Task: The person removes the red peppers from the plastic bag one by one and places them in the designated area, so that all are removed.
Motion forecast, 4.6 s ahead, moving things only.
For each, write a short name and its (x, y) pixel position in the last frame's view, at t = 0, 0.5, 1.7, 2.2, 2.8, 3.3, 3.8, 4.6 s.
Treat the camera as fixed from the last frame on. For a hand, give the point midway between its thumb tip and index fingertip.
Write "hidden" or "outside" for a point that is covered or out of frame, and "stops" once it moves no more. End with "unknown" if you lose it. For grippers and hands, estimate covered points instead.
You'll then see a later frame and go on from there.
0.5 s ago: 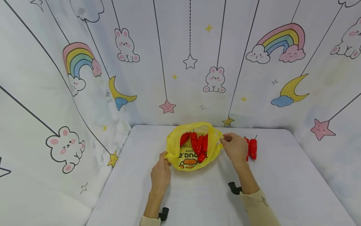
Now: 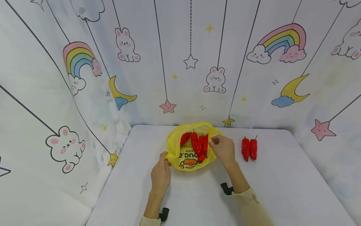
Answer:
right hand: (212, 141) (205, 142) (206, 147) (207, 146) (207, 145) (206, 145) (206, 146) (210, 146)

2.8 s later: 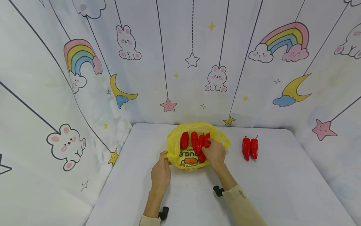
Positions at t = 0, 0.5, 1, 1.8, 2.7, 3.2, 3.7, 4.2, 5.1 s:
red pepper: (206, 141) (205, 141) (206, 141) (210, 142) (220, 142) (227, 141) (232, 142) (236, 142) (238, 144)
right hand: (208, 144) (207, 144) (207, 145) (211, 145) (220, 147) (227, 146) (232, 145) (236, 144) (238, 146)

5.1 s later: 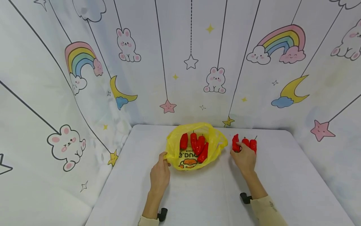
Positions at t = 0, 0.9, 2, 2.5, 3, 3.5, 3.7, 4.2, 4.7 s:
right hand: (237, 146) (240, 151) (241, 153) (239, 152) (230, 146) (220, 144) (218, 144) (210, 145) (204, 145)

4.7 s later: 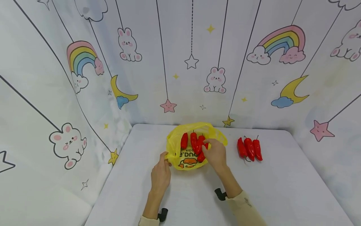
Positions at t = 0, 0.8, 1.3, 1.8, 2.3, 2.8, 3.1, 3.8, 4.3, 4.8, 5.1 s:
red pepper: (202, 155) (204, 150) (204, 150) (203, 150) (204, 149) (205, 149) (205, 148) (206, 147) (206, 146) stops
right hand: (204, 145) (200, 154) (202, 155) (201, 155) (202, 154) (204, 154) (205, 152) (205, 151) (206, 150) stops

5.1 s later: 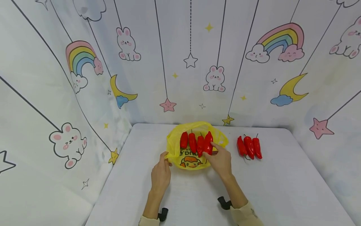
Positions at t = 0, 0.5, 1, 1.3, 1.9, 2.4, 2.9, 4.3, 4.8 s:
red pepper: (208, 144) (212, 142) (214, 142) (218, 141) (224, 142) (228, 142) (231, 142) (234, 143) (235, 143)
right hand: (208, 148) (212, 146) (215, 145) (219, 145) (225, 146) (229, 146) (231, 146) (235, 148) (236, 148)

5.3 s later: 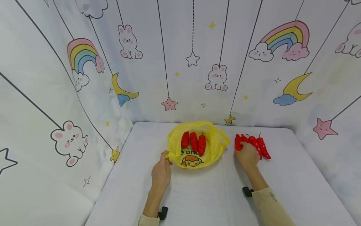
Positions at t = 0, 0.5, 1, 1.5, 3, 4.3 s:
right hand: (240, 148) (242, 143) (237, 134) (231, 131) (208, 140) (204, 147)

